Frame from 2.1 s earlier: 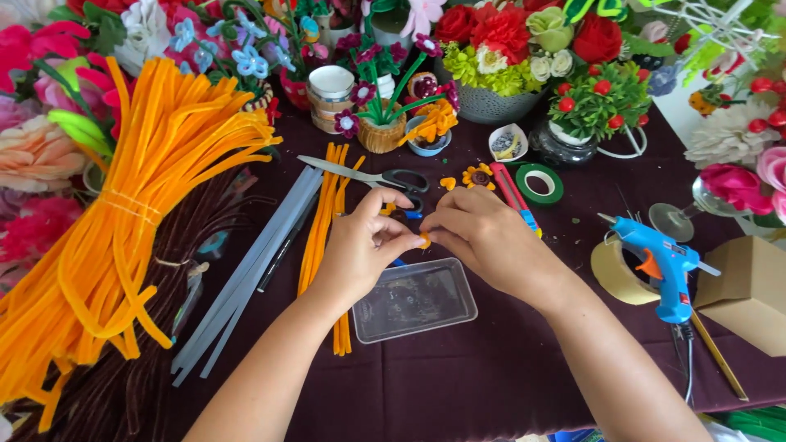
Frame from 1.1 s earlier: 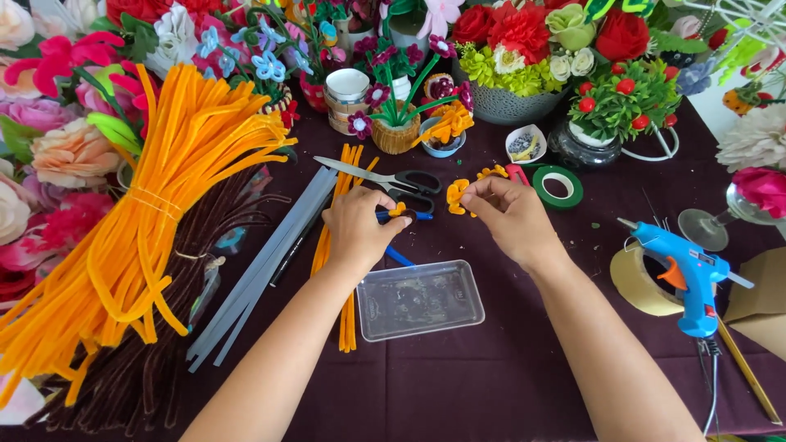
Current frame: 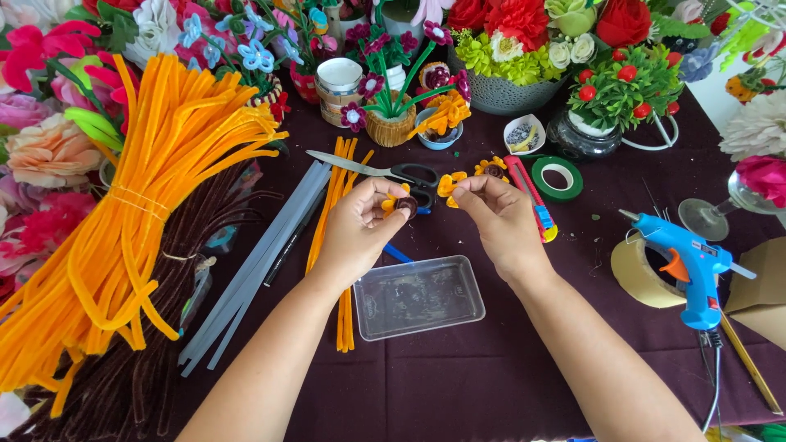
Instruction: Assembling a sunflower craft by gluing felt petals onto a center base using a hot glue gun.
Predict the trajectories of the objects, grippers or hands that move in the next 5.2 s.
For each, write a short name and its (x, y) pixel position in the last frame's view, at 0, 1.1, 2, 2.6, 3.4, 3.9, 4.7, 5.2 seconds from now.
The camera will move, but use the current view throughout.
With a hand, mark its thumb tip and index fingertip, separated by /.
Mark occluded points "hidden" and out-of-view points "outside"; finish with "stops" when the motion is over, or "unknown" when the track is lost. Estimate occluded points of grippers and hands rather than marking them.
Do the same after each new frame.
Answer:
partly assembled sunflower with brown center: (400, 203) (382, 217) (377, 213) (377, 213) (367, 201) (387, 193) (395, 189) (395, 189)
orange heart-shaped petal: (458, 179) (454, 179) (452, 182) (403, 185) (417, 176) (417, 174) (406, 180) (406, 179)
left hand: (408, 212)/(405, 191) (405, 222)/(403, 207) (359, 182)/(372, 180) (307, 149)/(317, 169) (381, 207)/(374, 197) (402, 205)/(391, 174) stops
right hand: (454, 190)/(452, 190) (461, 186)/(462, 187) (456, 189)/(455, 191) (412, 188)/(408, 190) (429, 183)/(426, 185) (430, 180)/(426, 182) (420, 186)/(414, 184) (419, 190)/(414, 190)

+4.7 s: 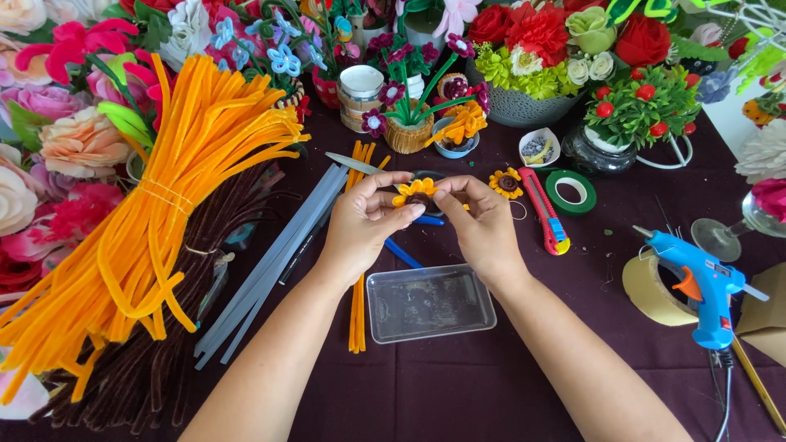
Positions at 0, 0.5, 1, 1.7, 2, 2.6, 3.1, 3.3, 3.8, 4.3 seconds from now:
left hand: (423, 209)/(412, 175) (424, 209)/(414, 176) (424, 207)/(416, 182) (422, 209)/(417, 189) (422, 207)/(416, 188) (424, 207)/(422, 195) stops
right hand: (440, 193)/(433, 190) (437, 197)/(433, 197) (436, 195)/(431, 195) (436, 195)/(433, 197) (437, 195)/(432, 196) (435, 198)/(430, 198) (434, 198)/(429, 197) (439, 198)/(430, 192) (426, 198)/(422, 198) (423, 200)/(417, 203)

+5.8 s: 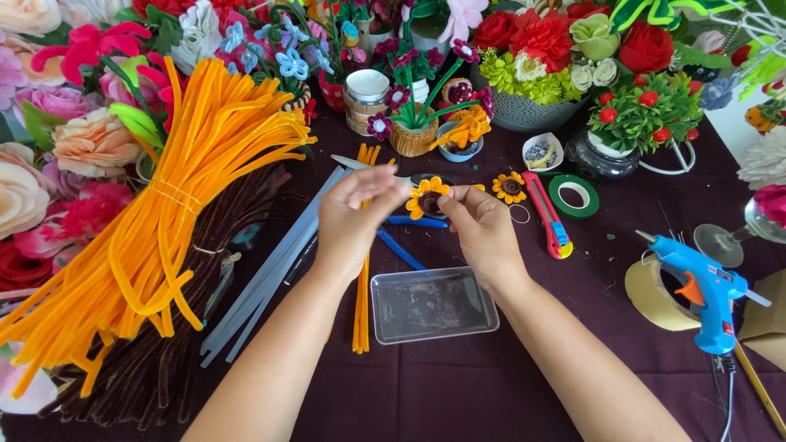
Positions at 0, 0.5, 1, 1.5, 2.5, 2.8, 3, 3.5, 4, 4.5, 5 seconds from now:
left hand: (414, 189)/(395, 167) (422, 207)/(400, 160) (416, 207)/(401, 162) (424, 218)/(421, 172) (425, 216)/(427, 191) (416, 207)/(412, 179) (416, 203)/(409, 170) (426, 215)/(421, 176) (424, 214)/(419, 176) (422, 209)/(414, 171) (419, 204)/(406, 167)
right hand: (441, 198)/(433, 203) (441, 197)/(436, 191) (445, 190)/(448, 191) (434, 200)/(444, 201) (453, 199)/(446, 212) (489, 176)/(485, 188) (479, 180)/(498, 158) (438, 195)/(460, 175) (440, 207)/(458, 174) (466, 180)/(470, 172) (453, 188)/(444, 181)

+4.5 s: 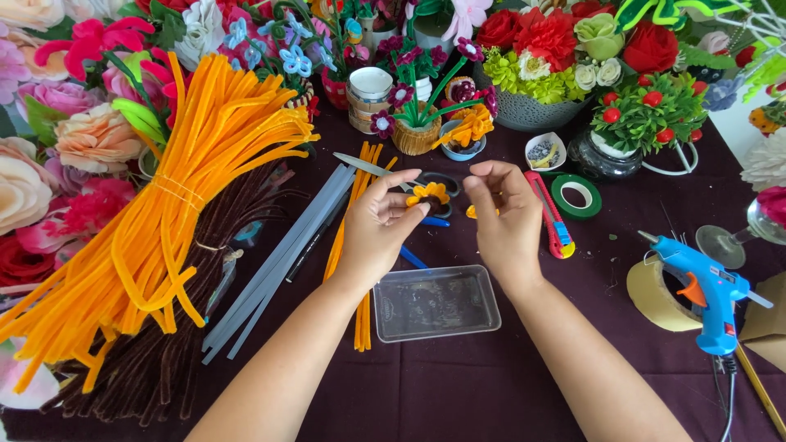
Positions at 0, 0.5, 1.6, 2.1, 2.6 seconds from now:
partly assembled sunflower with brown center: (427, 195) (424, 189) (425, 195) (422, 192) (414, 186)
orange heart-shaped petal: (438, 192) (435, 183) (436, 191) (432, 188) (422, 176)
left hand: (426, 208)/(418, 170) (423, 202)/(410, 166) (434, 209)/(431, 187) (429, 205)/(425, 189) (421, 200)/(418, 181)
right hand: (470, 179)/(474, 171) (457, 187)/(448, 180) (430, 200)/(422, 199) (433, 197)/(427, 187) (474, 177)/(464, 205)

